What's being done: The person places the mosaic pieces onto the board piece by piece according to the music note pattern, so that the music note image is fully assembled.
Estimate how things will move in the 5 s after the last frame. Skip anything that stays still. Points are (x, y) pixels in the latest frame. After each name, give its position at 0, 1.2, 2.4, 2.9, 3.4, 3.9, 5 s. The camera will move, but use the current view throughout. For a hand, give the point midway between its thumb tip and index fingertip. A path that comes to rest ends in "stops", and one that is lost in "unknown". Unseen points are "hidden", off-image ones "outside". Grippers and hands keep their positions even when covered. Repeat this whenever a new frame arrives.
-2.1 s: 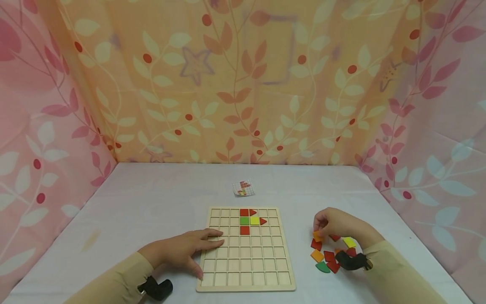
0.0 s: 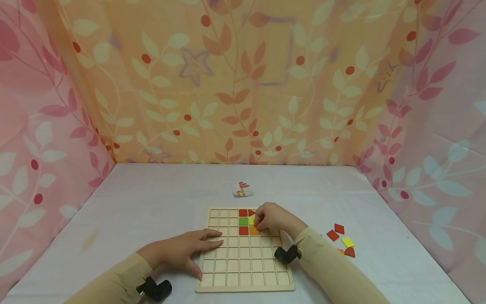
yellow square tile: (348, 241) (348, 241) (346, 240) (318, 223) (280, 223) (265, 229) (264, 230)
right hand: (256, 229) (328, 229) (348, 240) (318, 224) (281, 222) (266, 227) (265, 223)

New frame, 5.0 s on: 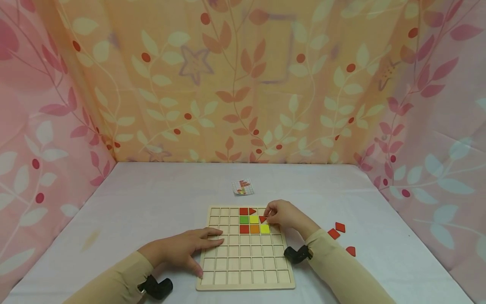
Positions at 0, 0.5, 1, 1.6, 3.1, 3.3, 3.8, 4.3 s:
red triangle tile: (318, 236) (318, 236) (318, 236) (318, 236) (289, 227) (279, 227) (274, 228) (273, 229)
right hand: (265, 221) (265, 223) (286, 219) (315, 231) (290, 227) (280, 227) (275, 228) (274, 230)

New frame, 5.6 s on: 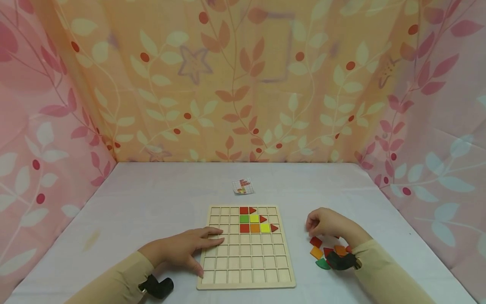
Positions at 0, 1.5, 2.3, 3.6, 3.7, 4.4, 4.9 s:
red square tile: (316, 242) (276, 229) (245, 235) stops
right hand: (308, 235) (275, 228) (245, 233) (251, 230) (257, 226) (299, 230) (314, 251)

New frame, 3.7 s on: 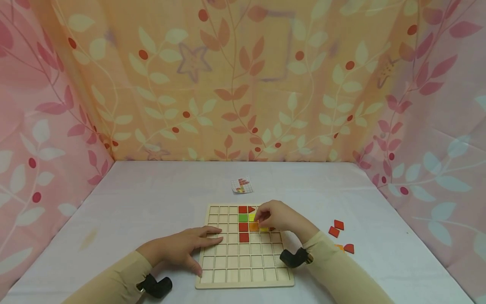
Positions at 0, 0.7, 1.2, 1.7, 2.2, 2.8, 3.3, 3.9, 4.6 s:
orange square tile: (315, 252) (315, 252) (315, 252) (314, 250) (297, 240) (254, 242) (244, 248) stops
right hand: (257, 226) (298, 229) (312, 251) (313, 252) (296, 240) (254, 240) (245, 245) (246, 249) (285, 228)

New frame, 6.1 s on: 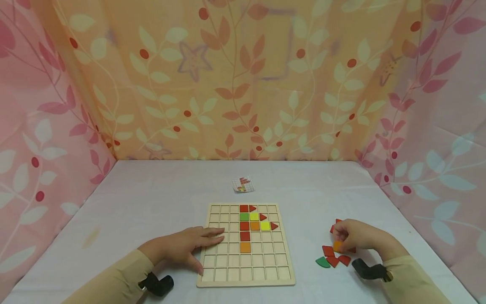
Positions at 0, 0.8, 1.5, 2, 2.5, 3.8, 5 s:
orange square tile: (339, 246) (281, 235) (249, 248) (245, 256) (245, 260) stops
right hand: (337, 248) (280, 234) (250, 247) (245, 254) (246, 259) (333, 239) (352, 251)

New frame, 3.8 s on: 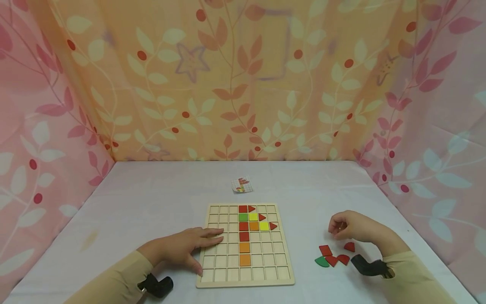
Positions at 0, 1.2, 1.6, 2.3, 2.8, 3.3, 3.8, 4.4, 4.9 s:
red quarter-circle tile: (349, 247) (348, 247) (343, 246) (320, 231) (295, 232) (264, 252) (247, 270) stops
right hand: (332, 238) (351, 250) (346, 250) (318, 234) (290, 231) (261, 252) (247, 267) (245, 274) (243, 273)

